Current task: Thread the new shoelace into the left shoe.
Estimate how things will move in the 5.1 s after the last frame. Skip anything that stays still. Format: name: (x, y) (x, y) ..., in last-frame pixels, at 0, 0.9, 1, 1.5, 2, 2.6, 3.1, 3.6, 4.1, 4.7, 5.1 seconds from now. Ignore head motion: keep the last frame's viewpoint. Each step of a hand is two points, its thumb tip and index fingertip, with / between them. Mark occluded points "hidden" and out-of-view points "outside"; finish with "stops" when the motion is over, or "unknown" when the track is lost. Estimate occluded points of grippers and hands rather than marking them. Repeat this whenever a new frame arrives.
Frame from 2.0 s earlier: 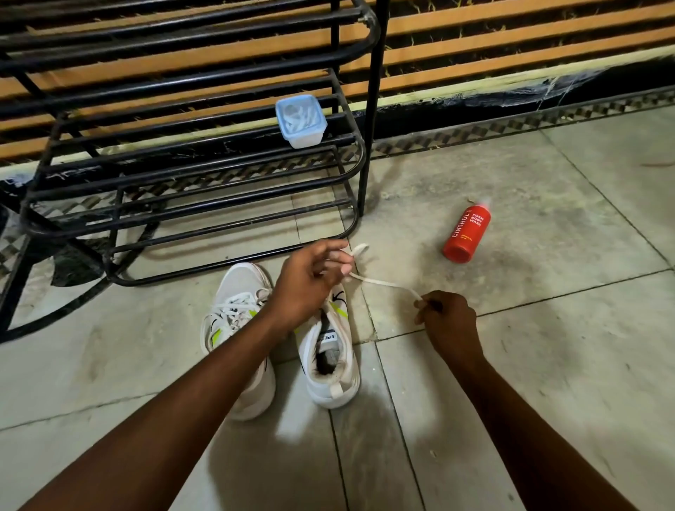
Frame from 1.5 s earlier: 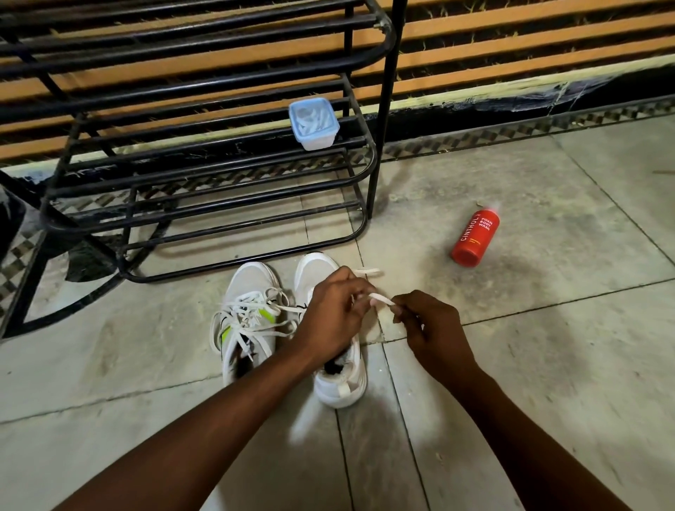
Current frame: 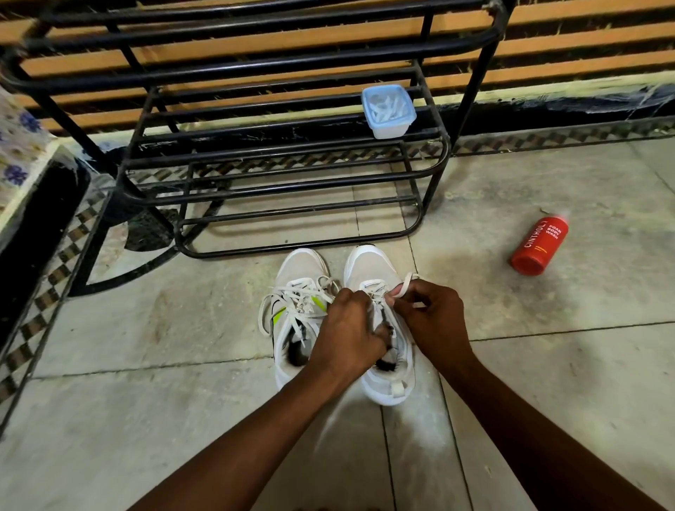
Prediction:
white shoelace: (384, 295) (372, 291) (370, 293) (367, 293) (366, 294) (367, 296) (379, 297) (376, 297) (378, 297) (360, 296) (376, 300)
left hand: (381, 326)/(371, 314) (362, 316)/(366, 308) (363, 315)/(366, 306) (362, 316)/(368, 310) (366, 320)/(373, 316) (371, 318)/(369, 308) (357, 309)/(368, 314) (334, 295)/(344, 285) (354, 309)/(354, 299) (301, 221)/(310, 235) (348, 301)/(355, 297)
right hand: (391, 300)/(391, 299) (373, 308)/(382, 309) (374, 307)/(378, 308) (381, 305)/(383, 314) (375, 307)/(375, 309) (377, 308)/(373, 294) (391, 323)/(388, 310) stops

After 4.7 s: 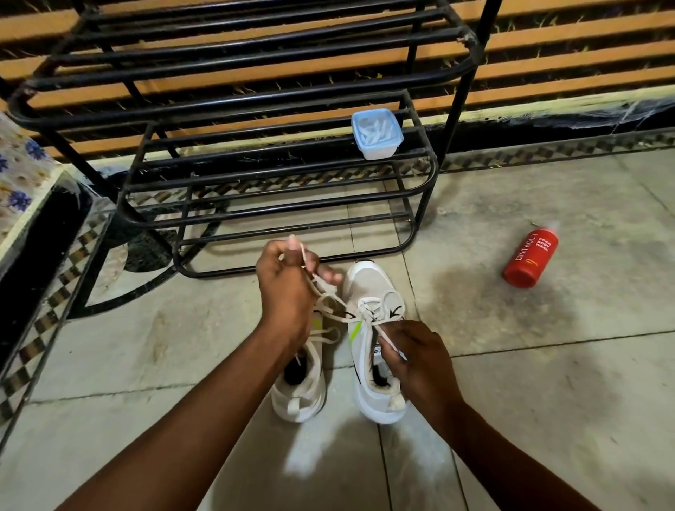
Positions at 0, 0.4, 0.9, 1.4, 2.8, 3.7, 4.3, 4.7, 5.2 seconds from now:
white shoelace: (353, 313) (370, 316) (369, 314) (372, 314) (366, 298) (379, 304) stops
left hand: (293, 241)/(302, 255) (342, 318)/(349, 314) (325, 349)/(344, 323) (352, 323)/(354, 308) (239, 299)/(243, 302) (376, 316)/(371, 312) (383, 318)/(381, 316) (377, 321)/(387, 319) (379, 321)/(389, 320)
right hand: (388, 339)/(382, 327) (385, 341)/(381, 326) (394, 348)/(387, 325) (391, 347)/(387, 324) (408, 244)/(409, 248) (391, 346)/(395, 320) (407, 340)/(406, 319) stops

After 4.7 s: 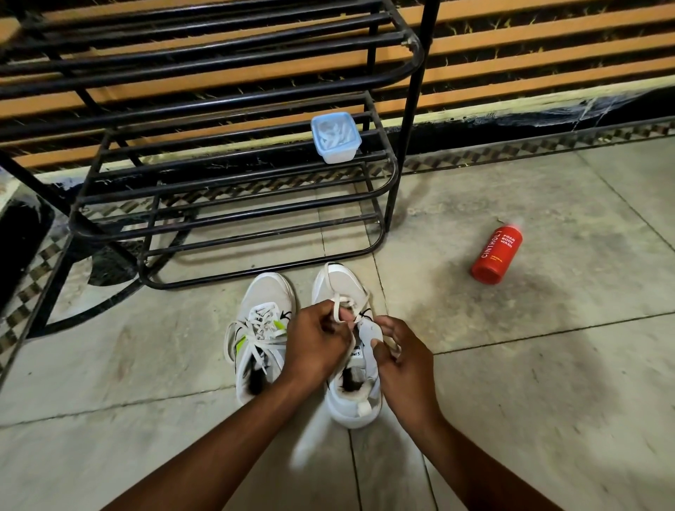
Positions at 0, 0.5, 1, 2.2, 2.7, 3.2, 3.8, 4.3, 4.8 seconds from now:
white shoelace: (344, 308) (346, 310) (350, 306) (346, 314) (355, 315) (350, 315) (346, 313) (360, 310) (356, 315)
left hand: (344, 325)/(352, 322) (346, 324)/(356, 324) (344, 328)/(354, 324) (359, 346)/(336, 336) (362, 352)/(335, 315) (363, 352)/(318, 300) (358, 363)/(331, 264) (360, 361)/(338, 287) (358, 361)/(336, 285)
right hand: (379, 343)/(374, 321) (375, 343)/(372, 320) (369, 345)/(371, 315) (381, 313)/(378, 316) (407, 289)/(402, 284) (376, 322)/(370, 319) (370, 324)/(364, 324) (408, 290)/(402, 295) (394, 332)/(387, 328)

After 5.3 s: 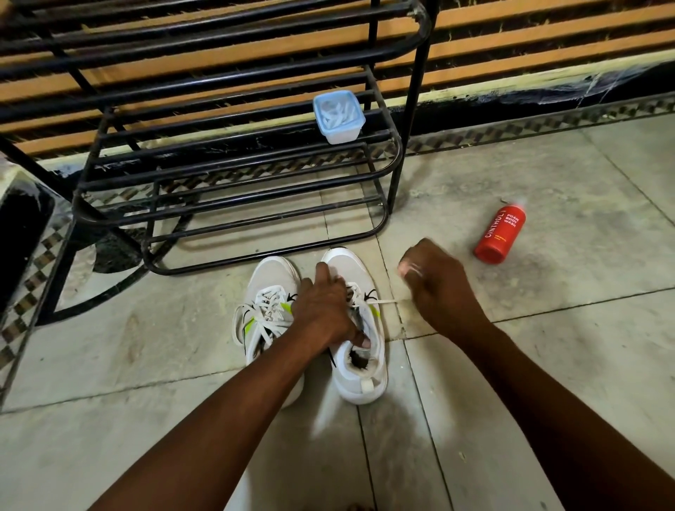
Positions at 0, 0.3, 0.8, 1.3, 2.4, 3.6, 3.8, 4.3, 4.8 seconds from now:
white shoelace: (368, 299) (366, 295) (370, 290) (370, 256) (379, 259) (334, 299) (335, 299) (339, 299) (333, 299)
left hand: (370, 347)/(343, 291) (370, 346)/(344, 289) (369, 343)/(345, 279) (385, 252)/(384, 252) (368, 267)/(362, 241) (331, 324)/(329, 334) (331, 323)/(329, 329) (336, 324)/(337, 326) (337, 324)/(340, 322)
right hand: (403, 261)/(405, 273) (410, 294)/(398, 293) (406, 262)/(404, 269) (420, 256)/(408, 253) (430, 298)/(425, 311) (340, 309)/(342, 314) (346, 316)/(349, 316) (354, 325)/(354, 317) (348, 330)/(350, 309)

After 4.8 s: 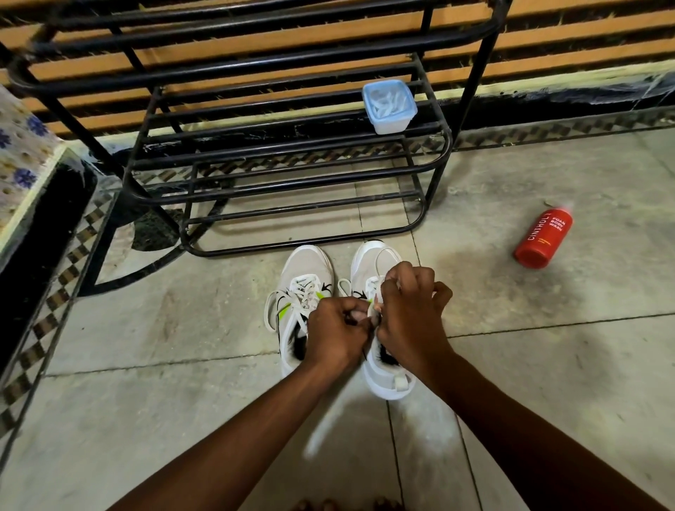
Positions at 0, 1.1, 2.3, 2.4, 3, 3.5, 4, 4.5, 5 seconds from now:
white shoelace: (371, 292) (382, 290) (383, 290) (382, 290) (387, 291) (383, 292) stops
left hand: (375, 317)/(378, 315) (378, 313)/(379, 310) (380, 314)/(376, 310) (376, 314)/(374, 310) (375, 310)/(384, 313) (344, 294)/(349, 291) (340, 270)/(348, 269) (358, 283)/(365, 287) (357, 312)/(363, 310)
right hand: (386, 324)/(387, 303) (384, 312)/(391, 313) (386, 310)/(385, 312) (384, 315)/(384, 319) (398, 316)/(407, 302) (399, 317)/(403, 308) (400, 316)/(403, 311) (391, 317)/(405, 315) (392, 317)/(398, 305)

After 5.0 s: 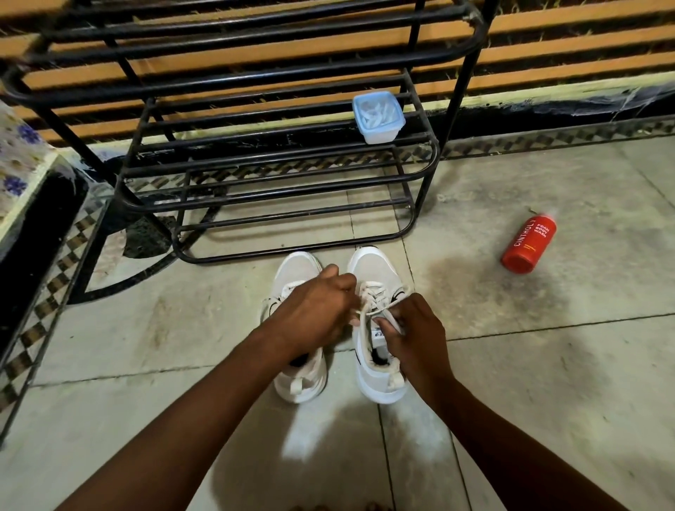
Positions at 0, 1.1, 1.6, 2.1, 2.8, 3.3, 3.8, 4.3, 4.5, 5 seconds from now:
white shoelace: (373, 301) (372, 303) (369, 302) (357, 285) (358, 287) (363, 298) (381, 298) stops
left hand: (348, 317)/(354, 316) (345, 318)/(349, 313) (351, 293)/(357, 287) (320, 232)/(321, 233) (223, 301)/(230, 303) (332, 287)/(327, 292) (382, 313)/(376, 315) (385, 312)/(384, 316) (382, 310)/(379, 321) (381, 309)/(378, 322)
right hand: (383, 322)/(388, 310) (387, 321)/(393, 320) (381, 319)/(392, 309) (356, 263)/(359, 269) (397, 250)/(401, 261) (393, 281)/(401, 278) (403, 321)/(404, 305) (403, 322)/(408, 307) (402, 321)/(408, 306) (400, 322)/(400, 304)

